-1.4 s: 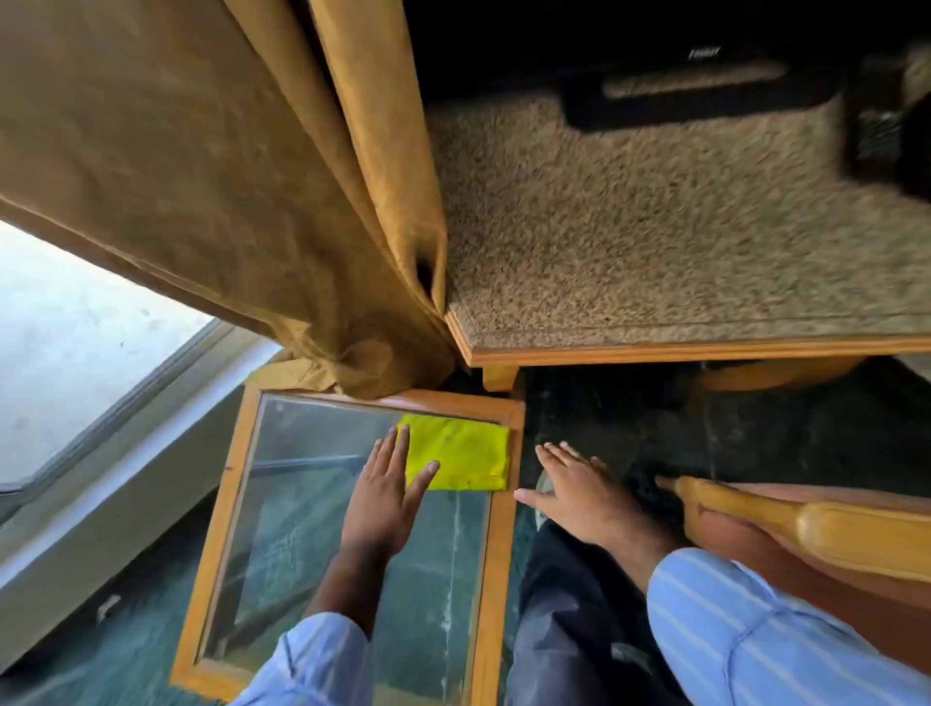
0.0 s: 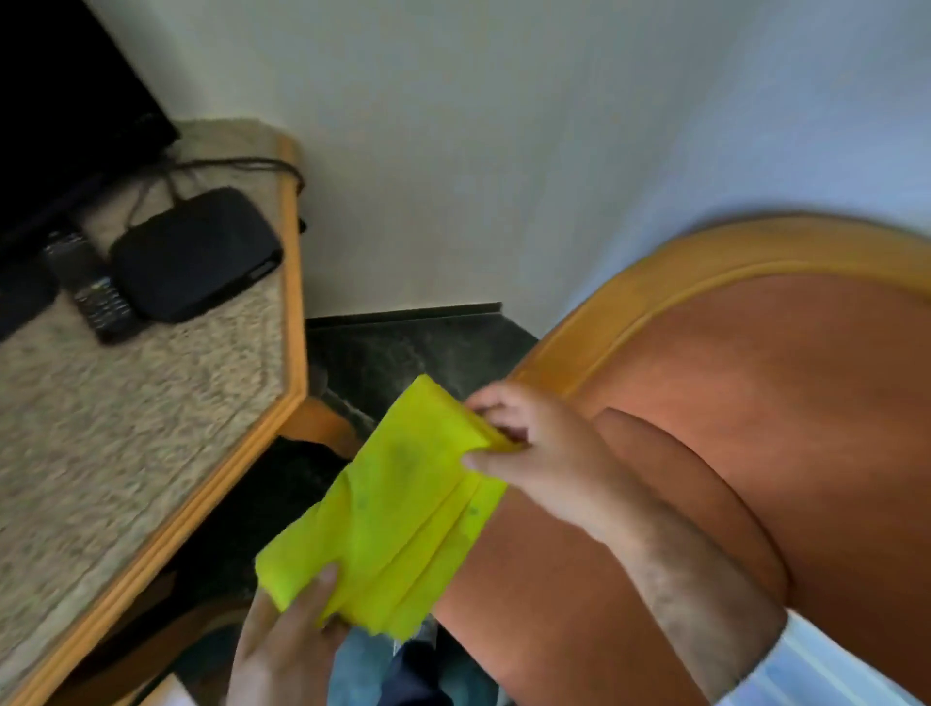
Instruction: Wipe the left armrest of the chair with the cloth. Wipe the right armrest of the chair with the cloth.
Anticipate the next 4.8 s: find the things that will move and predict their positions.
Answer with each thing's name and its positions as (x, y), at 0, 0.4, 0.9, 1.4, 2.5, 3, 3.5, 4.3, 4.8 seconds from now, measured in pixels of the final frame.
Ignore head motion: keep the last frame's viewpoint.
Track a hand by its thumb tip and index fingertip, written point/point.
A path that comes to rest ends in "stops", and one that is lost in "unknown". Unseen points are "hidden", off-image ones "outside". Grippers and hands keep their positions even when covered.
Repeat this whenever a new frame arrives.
yellow cloth: (400, 509) (501, 438) (507, 419) (406, 536) (508, 416) (557, 428) outside outside outside
left hand: (322, 573)/(320, 518) (461, 479)/(431, 467) (551, 440)/(541, 377) (428, 566)/(427, 506) (533, 332)/(511, 316) (592, 339)/(566, 339) outside outside outside
right hand: (467, 470)/(459, 414) (544, 407)/(542, 371) (563, 321)/(573, 276) (567, 318)/(574, 274) (529, 439)/(549, 447) (538, 493)/(537, 486) outside outside outside

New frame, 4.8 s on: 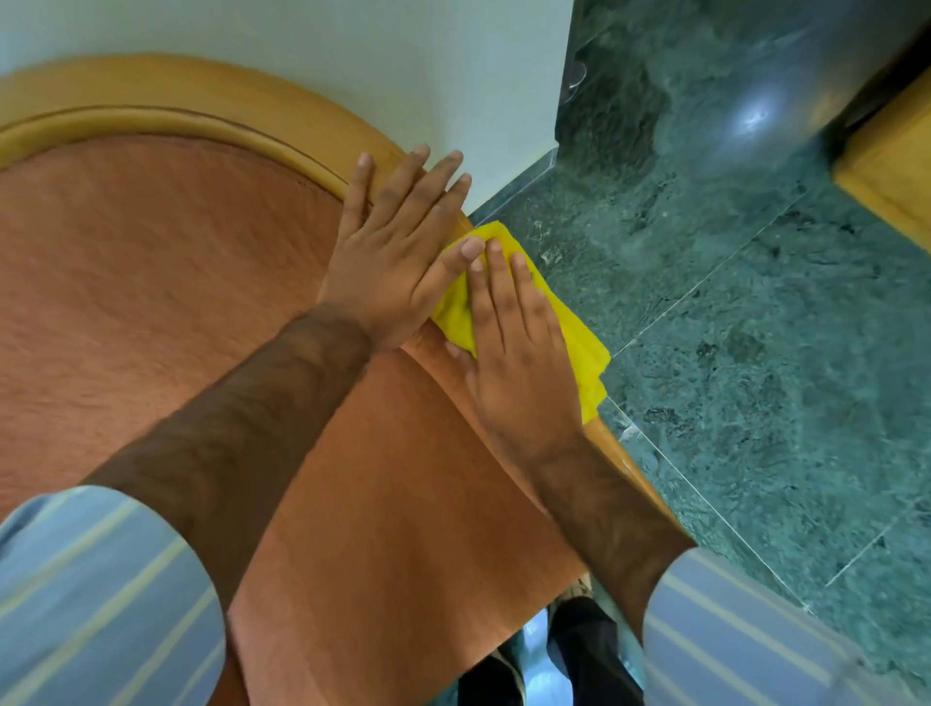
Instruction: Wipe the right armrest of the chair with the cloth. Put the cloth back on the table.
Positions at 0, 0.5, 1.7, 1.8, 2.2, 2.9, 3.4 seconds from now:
yellow cloth: (521, 323) (669, 553) (535, 357) (529, 351) (195, 528) outside outside
left hand: (473, 236)/(459, 176) (481, 244)/(462, 177) (467, 292)/(431, 290) (436, 304)/(422, 303) (124, 609)/(84, 586) outside outside
right hand: (453, 333)/(484, 265) (636, 591)/(624, 508) (574, 392)/(591, 373) (578, 371)/(591, 342) (237, 554)/(258, 458) outside outside

